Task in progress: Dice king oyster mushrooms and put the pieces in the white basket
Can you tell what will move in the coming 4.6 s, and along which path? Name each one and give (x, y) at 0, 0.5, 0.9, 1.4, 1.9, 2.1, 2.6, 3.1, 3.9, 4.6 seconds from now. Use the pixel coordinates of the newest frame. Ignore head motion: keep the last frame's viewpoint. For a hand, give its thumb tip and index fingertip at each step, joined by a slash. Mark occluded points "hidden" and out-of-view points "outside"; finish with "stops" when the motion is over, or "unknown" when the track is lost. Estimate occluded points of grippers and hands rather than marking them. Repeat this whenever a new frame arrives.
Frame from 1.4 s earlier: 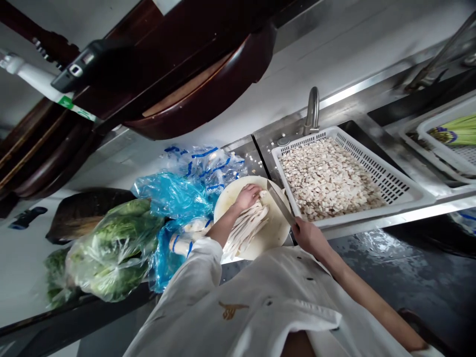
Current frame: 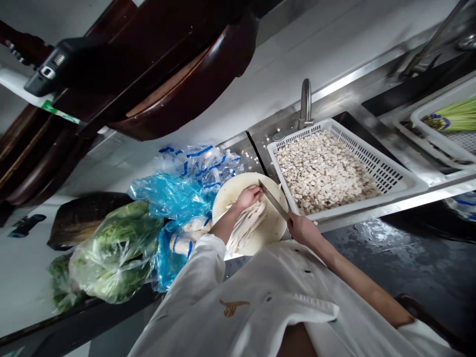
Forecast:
steel cleaver with black handle: (274, 201) (300, 201) (335, 196) (355, 216) (289, 201) (277, 200) (272, 207) (283, 203) (279, 202) (272, 204)
bunch of mushroom strips: (245, 225) (247, 223) (256, 222) (256, 222) (246, 222) (244, 225) stops
left hand: (261, 193)/(263, 194) (266, 191)/(269, 191) (288, 176)/(290, 170) (276, 171)/(279, 165) (257, 194)/(260, 190) (257, 195)/(259, 192) (257, 196)/(258, 195) (257, 193)/(259, 192) (263, 197)/(262, 194) (261, 198)/(263, 196)
right hand: (290, 221)/(290, 223) (312, 223)/(316, 231) (344, 224)/(349, 234) (366, 246)/(372, 257) (301, 220)/(304, 226) (290, 217)/(290, 221) (286, 220)/(286, 225) (298, 223)/(301, 231) (293, 222)/(294, 224) (288, 223)/(288, 223)

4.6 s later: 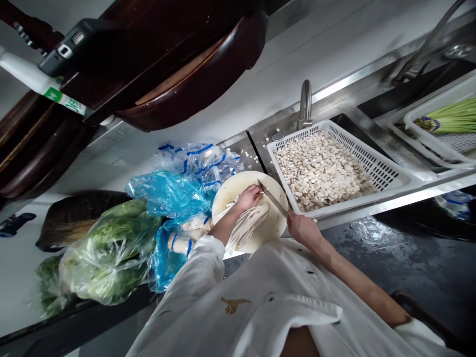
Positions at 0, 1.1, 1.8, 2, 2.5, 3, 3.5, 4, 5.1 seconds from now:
steel cleaver with black handle: (273, 200) (286, 211) (292, 194) (275, 196) (265, 191) (251, 187) (250, 188) (245, 191) (241, 198)
bunch of mushroom strips: (247, 223) (244, 212) (249, 211) (248, 212) (241, 209) (232, 217) (235, 216) (234, 215) (231, 220)
left hand: (261, 195)/(263, 193) (277, 188)/(275, 181) (253, 222)/(241, 201) (256, 226)/(243, 204) (253, 219)/(239, 197) (231, 220)/(223, 206) (244, 218)/(232, 201) (245, 222)/(232, 202) (241, 225)/(229, 204)
right hand: (288, 219)/(289, 219) (294, 225)/(297, 233) (301, 217)/(308, 227) (289, 215)/(293, 221) (279, 206)/(281, 207) (268, 199)/(271, 198) (263, 198)/(268, 198) (260, 203)/(265, 202) (253, 213)/(260, 211)

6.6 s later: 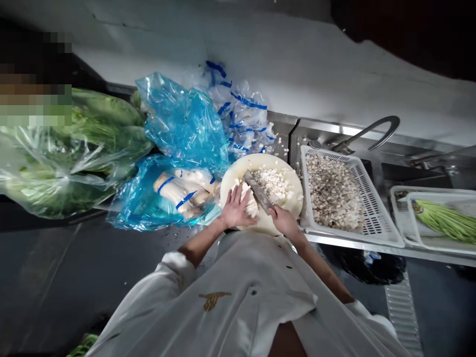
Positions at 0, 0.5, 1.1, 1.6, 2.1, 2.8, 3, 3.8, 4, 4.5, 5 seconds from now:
steel cleaver with black handle: (258, 192) (261, 187) (258, 186) (251, 186) (247, 188) (242, 192) (239, 195) (240, 197) (245, 194) (269, 192) (285, 207)
bunch of mushroom strips: (245, 200) (249, 191) (246, 197) (245, 197) (242, 202) (239, 206) (238, 208) hidden hidden hidden hidden
pile of diced mushroom: (274, 184) (274, 184) (274, 184) (274, 184) (274, 184) (274, 184) (274, 184) (274, 184) (274, 184) (254, 189) (256, 184)
left hand: (254, 219)/(248, 189) (257, 206)/(248, 181) (245, 188)/(244, 183) (243, 192)/(244, 187) (240, 193)/(243, 189) (235, 196)/(237, 195) (234, 202)/(237, 200) (244, 226)/(246, 223) (247, 216)/(246, 212) (246, 222)/(247, 203) (273, 211)/(277, 195)
right hand: (271, 209)/(272, 212) (274, 204)/(273, 205) (271, 206)/(271, 206) (262, 203)/(263, 203) (259, 206)/(262, 208) (254, 211)/(257, 214) (252, 213)/(255, 217) (254, 214)/(257, 219) (261, 213)/(263, 218) (279, 218)/(278, 221) (288, 231)/(288, 232)

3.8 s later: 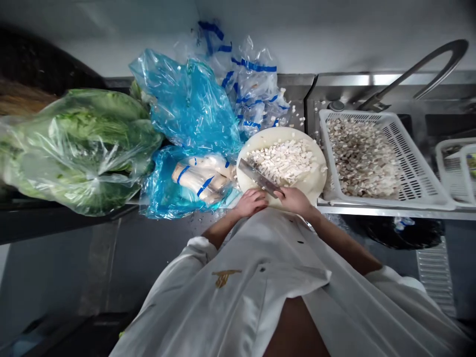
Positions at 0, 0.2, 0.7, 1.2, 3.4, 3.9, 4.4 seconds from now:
steel cleaver with black handle: (258, 178) (263, 174) (289, 168) (307, 182) (344, 155) (306, 170) (314, 184)
pile of diced mushroom: (286, 162) (286, 162) (271, 167) (272, 162) (279, 159) (278, 166) (276, 163)
left hand: (266, 205)/(267, 202) (268, 196)/(265, 191) (267, 201)/(267, 182) (295, 187)/(299, 170) (279, 175)/(271, 165) (286, 158)/(279, 146) (305, 174)/(299, 161)
right hand: (275, 192)/(278, 197) (282, 191)/(285, 195) (303, 193)/(302, 196) (313, 206)/(312, 207) (352, 178)/(349, 182) (318, 195)/(313, 195) (319, 199)/(322, 206)

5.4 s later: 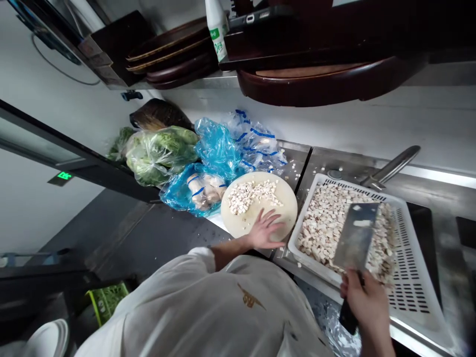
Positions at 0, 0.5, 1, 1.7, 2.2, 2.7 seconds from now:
steel cleaver with black handle: (265, 212) (262, 207) (250, 215) (374, 250) (280, 193) (268, 206)
pile of diced mushroom: (251, 194) (248, 189) (247, 187) (253, 186) (258, 185) (258, 198)
left hand: (285, 247)/(285, 226) (255, 208)/(252, 189) (258, 205)/(259, 197) (346, 236)/(351, 230) (253, 186)/(247, 174) (264, 208)/(263, 193)

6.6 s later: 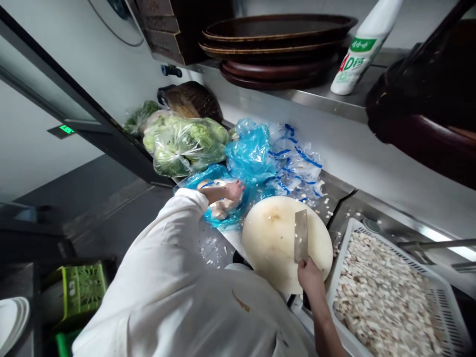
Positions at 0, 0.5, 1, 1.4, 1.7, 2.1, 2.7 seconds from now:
steel cleaver with black handle: (301, 236) (299, 235) (299, 233) (300, 240) (302, 249) (299, 250) (296, 249)
whole king oyster mushrooms: hidden hidden (229, 193) (227, 179) (265, 202) (277, 223) (278, 241)
right hand: (303, 260)/(301, 261) (302, 260)/(301, 260) (301, 258)/(299, 260) (303, 262)/(298, 265) (306, 278)/(302, 281) (307, 282)/(303, 284) (303, 280)/(299, 286)

